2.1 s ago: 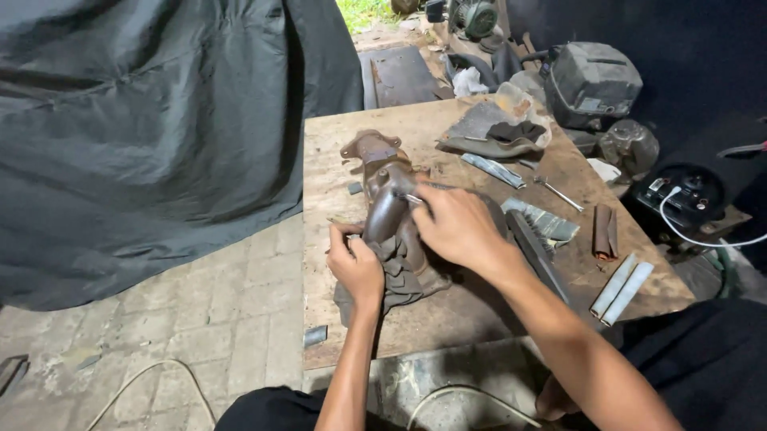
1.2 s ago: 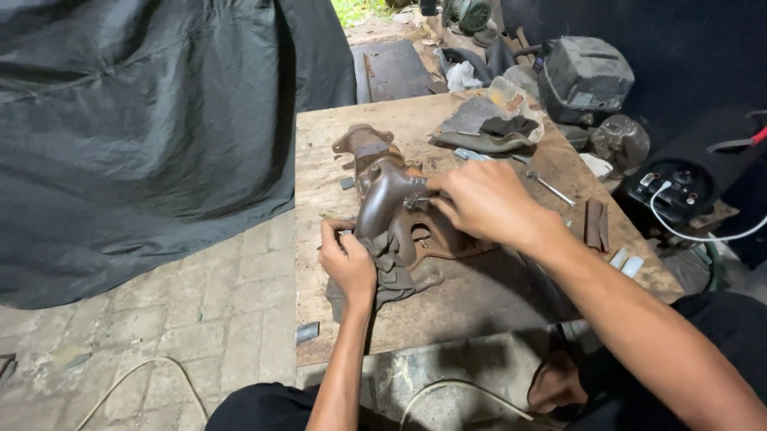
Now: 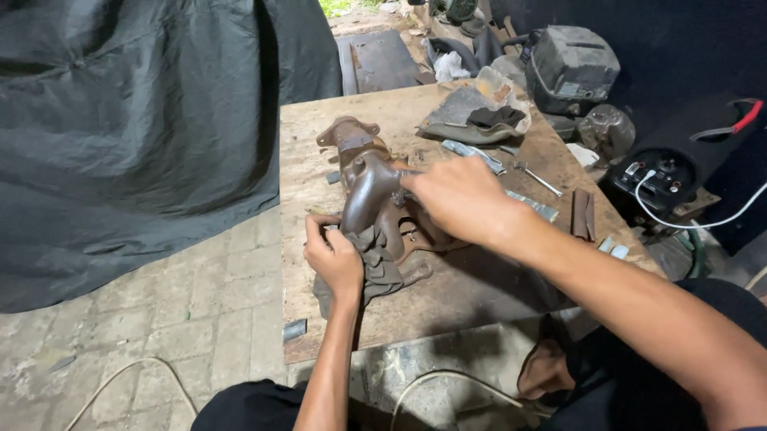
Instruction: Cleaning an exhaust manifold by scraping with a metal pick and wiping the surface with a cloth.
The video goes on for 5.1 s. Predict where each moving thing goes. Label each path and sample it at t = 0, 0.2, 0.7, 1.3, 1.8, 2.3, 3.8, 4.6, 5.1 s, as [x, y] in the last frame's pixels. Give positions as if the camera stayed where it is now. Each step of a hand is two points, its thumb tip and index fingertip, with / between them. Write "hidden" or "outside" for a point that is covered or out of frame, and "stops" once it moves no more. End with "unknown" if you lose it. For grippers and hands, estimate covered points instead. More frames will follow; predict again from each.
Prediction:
small metal wire brush: [405, 198] [411, 207] [418, 194] [412, 208] [426, 187] [427, 185] [424, 179] [410, 194] [403, 165]
right hand: [426, 193]/[421, 194] [427, 206]/[422, 201] [440, 194]/[441, 194] [426, 207]/[428, 203] [441, 188]/[442, 188] [441, 190]/[445, 185] [438, 182]/[441, 175] [420, 191]/[431, 181] [423, 160]/[428, 164]

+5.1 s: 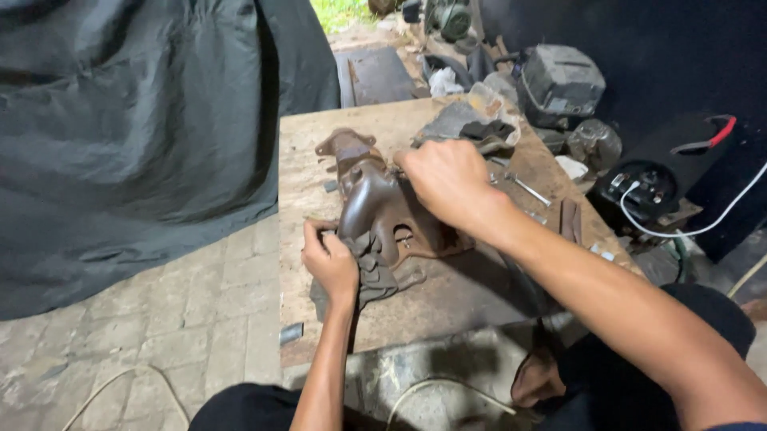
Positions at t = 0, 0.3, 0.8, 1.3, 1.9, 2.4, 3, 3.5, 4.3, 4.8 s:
small metal wire brush: [401, 175] [408, 178] [401, 220] [404, 224] [420, 230] [402, 225] [410, 229] [425, 222] [427, 223] [421, 226]
right hand: [420, 170]/[424, 174] [425, 182]/[424, 174] [408, 230]/[406, 216] [407, 228]/[404, 230] [425, 237]/[419, 245] [403, 231]/[398, 243] [414, 234]/[408, 246] [430, 230]/[421, 238] [431, 232]/[427, 241] [425, 233]/[423, 247]

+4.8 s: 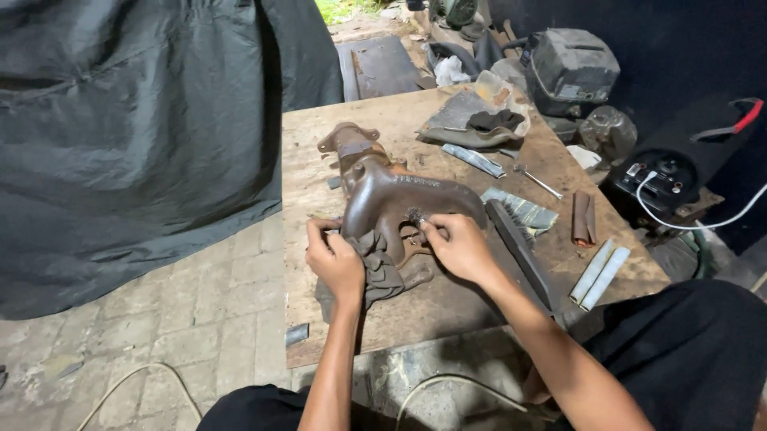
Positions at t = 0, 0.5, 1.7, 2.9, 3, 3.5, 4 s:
small metal wire brush: [423, 221] [410, 223] [411, 220] [435, 212] [423, 221] [404, 216] [413, 218]
right hand: [428, 229]/[425, 242] [409, 230]/[406, 231] [405, 221]/[404, 222] [441, 219]/[440, 229] [412, 223]/[414, 231] [399, 221]/[402, 227] [409, 222]/[408, 224]

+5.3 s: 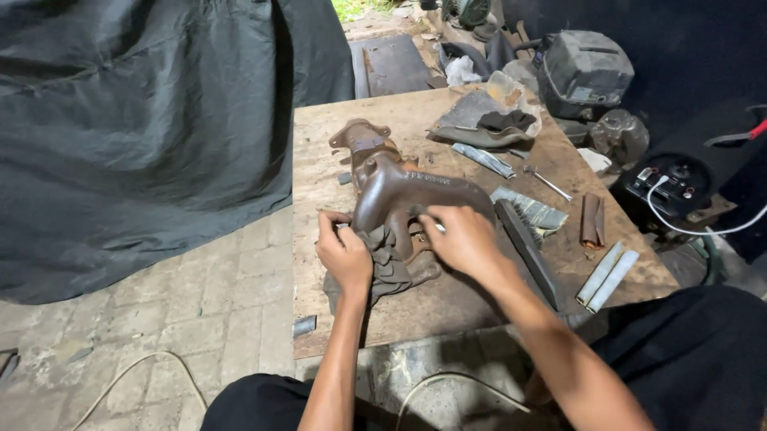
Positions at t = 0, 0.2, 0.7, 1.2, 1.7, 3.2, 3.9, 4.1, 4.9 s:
small metal wire brush: [430, 219] [441, 221] [406, 227] [420, 227] [445, 220] [418, 221] [436, 282] [414, 275] [398, 244]
dark grey wiping cloth: [381, 263] [381, 264] [384, 264] [379, 264] [378, 265] [385, 262] [359, 267] [353, 267] [374, 272]
left hand: [344, 233]/[349, 225] [344, 232]/[349, 224] [345, 234]/[351, 225] [343, 234]/[348, 225] [342, 235]/[348, 226] [347, 231]/[353, 223] [304, 234]/[309, 226] [295, 241]/[293, 233] [356, 220]/[362, 225]
right hand: [424, 223]/[425, 222] [436, 225]/[438, 221] [402, 232]/[403, 227] [413, 230]/[414, 226] [443, 224]/[443, 221] [408, 218]/[404, 227] [444, 295]/[427, 281] [422, 283]/[408, 265] [400, 239]/[394, 242]

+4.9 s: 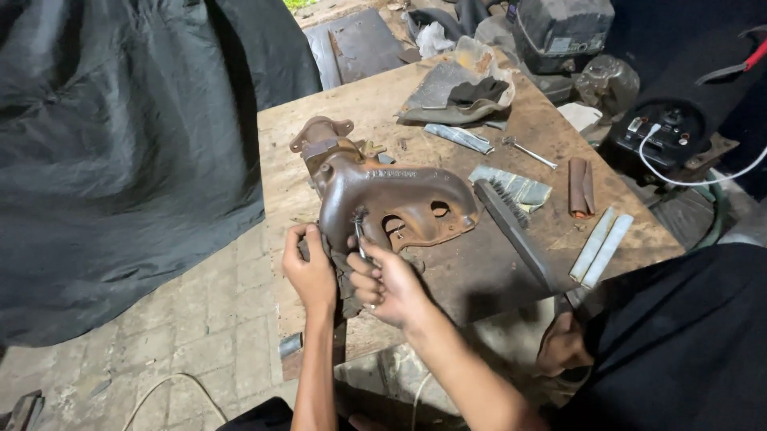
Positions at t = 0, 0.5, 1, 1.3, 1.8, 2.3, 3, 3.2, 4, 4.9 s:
small metal wire brush: [362, 245] [356, 259] [351, 261] [352, 263] [353, 259] [363, 231] [369, 237] [361, 244] [359, 252] [365, 232]
right hand: [363, 239]/[356, 244] [359, 251]/[351, 253] [355, 257]/[350, 259] [351, 254]/[353, 263] [355, 250]/[356, 263] [362, 225]/[370, 237] [364, 228]/[374, 239] [359, 235]/[363, 248] [351, 239]/[357, 255] [358, 214]/[364, 233]

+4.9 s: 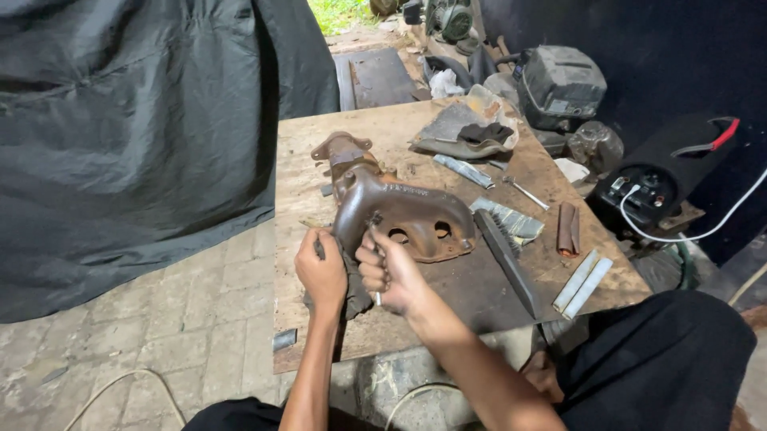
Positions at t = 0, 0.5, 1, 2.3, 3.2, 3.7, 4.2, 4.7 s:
small metal wire brush: [376, 245] [362, 276] [427, 301] [526, 311] [516, 317] [515, 312] [511, 315] [510, 321]
dark grey wiping cloth: [352, 289] [344, 287] [343, 288] [365, 280] [365, 283] [366, 283] [366, 279] [362, 277]
left hand: [324, 233]/[336, 236] [323, 234]/[337, 237] [304, 220]/[307, 240] [408, 263]/[390, 226] [410, 270]/[428, 224] [413, 250]/[400, 209] [440, 256]/[422, 213] [410, 233]/[386, 194]
right hand: [372, 227]/[375, 246] [359, 255]/[361, 278] [423, 285]/[425, 301] [530, 309]/[528, 328] [522, 316]/[519, 334] [520, 313]/[517, 330] [516, 318]/[512, 332] [513, 321]/[507, 334]

